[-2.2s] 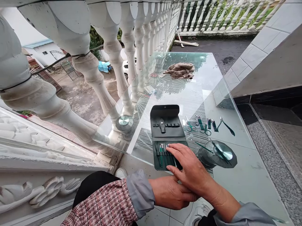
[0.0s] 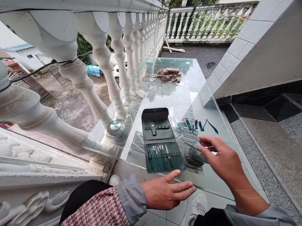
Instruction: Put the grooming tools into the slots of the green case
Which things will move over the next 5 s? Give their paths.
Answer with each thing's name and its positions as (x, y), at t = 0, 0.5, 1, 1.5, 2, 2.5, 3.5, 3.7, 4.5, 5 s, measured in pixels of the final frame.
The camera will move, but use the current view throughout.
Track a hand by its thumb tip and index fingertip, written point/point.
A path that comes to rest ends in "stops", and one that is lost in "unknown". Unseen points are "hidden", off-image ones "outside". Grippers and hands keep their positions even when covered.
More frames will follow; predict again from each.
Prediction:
slim green manicure tool: (191, 146) (189, 146) (187, 147) (194, 164) (197, 175) (197, 185) (178, 144) (178, 140) (172, 144) (168, 140)
right hand: (197, 147)/(195, 141) (193, 146)/(192, 149) (190, 147)/(190, 149) (199, 162)/(198, 166) (201, 186)/(201, 178) (201, 185)/(203, 191) (178, 145)/(176, 144) (175, 141)/(173, 143) (168, 139)/(164, 136) (165, 137)/(165, 130)

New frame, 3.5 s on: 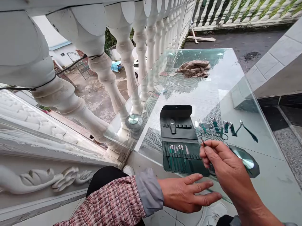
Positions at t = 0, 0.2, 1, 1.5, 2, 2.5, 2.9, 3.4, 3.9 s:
slim green manicure tool: (204, 145) (205, 141) (196, 144) (190, 139) (192, 143) (189, 145) (187, 149) (187, 151) (187, 155)
right hand: (205, 146)/(201, 145) (201, 141)/(197, 142) (192, 138)/(186, 134) (187, 135)/(187, 127) (192, 133)/(194, 130) (186, 135)/(186, 132) (188, 136)/(185, 134) (191, 140)/(183, 141) (195, 144)/(185, 146)

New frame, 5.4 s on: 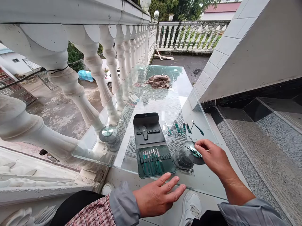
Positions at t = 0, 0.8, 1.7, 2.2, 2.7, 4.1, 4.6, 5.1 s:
thin green metal pick: (193, 143) (169, 143) (162, 146) (161, 148) (162, 150) (163, 156) stops
right hand: (195, 146)/(196, 149) (167, 142)/(167, 133) (160, 143)/(157, 136) (160, 143)/(156, 137) (160, 145)/(156, 140) (166, 149)/(160, 151) (167, 154)/(170, 157) (161, 148)/(163, 152)

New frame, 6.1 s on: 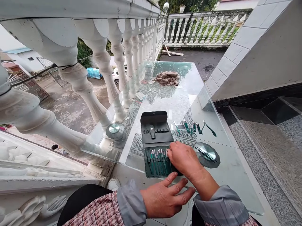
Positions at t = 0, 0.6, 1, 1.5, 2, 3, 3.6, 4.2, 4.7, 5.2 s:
thin green metal pick: (205, 154) (205, 154) (205, 154) (205, 154) (205, 154) (205, 154) (201, 150) (193, 148) (178, 143) (171, 148)
left hand: (180, 206)/(187, 199) (180, 205)/(186, 199) (180, 205)/(187, 200) (180, 205)/(185, 199) (180, 204)/(186, 198) (181, 204)/(187, 197) (188, 200)/(198, 193) (196, 200)/(204, 190) (195, 198)/(201, 188) (190, 201)/(196, 188)
right hand: (171, 148)/(172, 152) (172, 145)/(175, 154) (171, 148)/(172, 152) (171, 147)/(170, 151) (171, 148)/(170, 152) (196, 140)/(195, 139) (203, 151)/(202, 154) (194, 148)/(192, 145) (178, 142)/(177, 138) (170, 141)/(170, 138)

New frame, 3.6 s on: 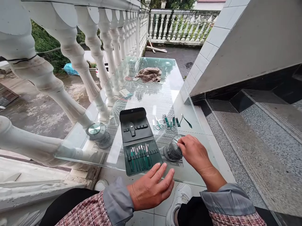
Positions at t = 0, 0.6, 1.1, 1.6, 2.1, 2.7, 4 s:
green manicure case: (139, 141) (139, 141) (139, 141) (139, 141) (139, 141) (139, 141) (148, 158)
thin green metal pick: (178, 143) (169, 141) (155, 138) (148, 143) (147, 144) (145, 148) (149, 182)
left hand: (166, 191)/(174, 183) (173, 190)/(180, 179) (172, 189)/(177, 178) (167, 192)/(173, 179) (168, 192)/(172, 179) (167, 197)/(171, 185) (148, 190)/(150, 193)
right hand: (180, 143)/(179, 146) (171, 142)/(169, 139) (156, 138)/(156, 134) (150, 138)/(150, 135) (149, 139)/(148, 135) (148, 142)/(147, 139) (151, 166)/(153, 161)

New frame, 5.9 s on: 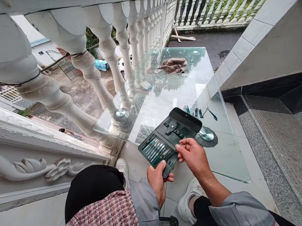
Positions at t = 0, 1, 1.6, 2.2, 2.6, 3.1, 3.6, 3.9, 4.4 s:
thin green metal pick: (173, 153) (173, 155) (173, 155) (173, 155) (172, 156) (171, 156) (169, 155) (167, 155) (165, 157)
left hand: (165, 160)/(164, 162) (167, 163)/(165, 163) (170, 163)/(167, 162) (168, 162)/(164, 160) (169, 163)/(164, 160) (169, 162)/(165, 160) (161, 155)/(161, 158) (159, 154)/(159, 157) (157, 154)/(160, 158)
right hand: (175, 144)/(180, 143) (175, 146)/(179, 145) (175, 146)/(180, 145) (175, 148)/(181, 148) (174, 147)/(181, 149) (174, 147)/(183, 153) (176, 148)/(176, 154) (176, 148)/(176, 156) (173, 151)/(173, 158)

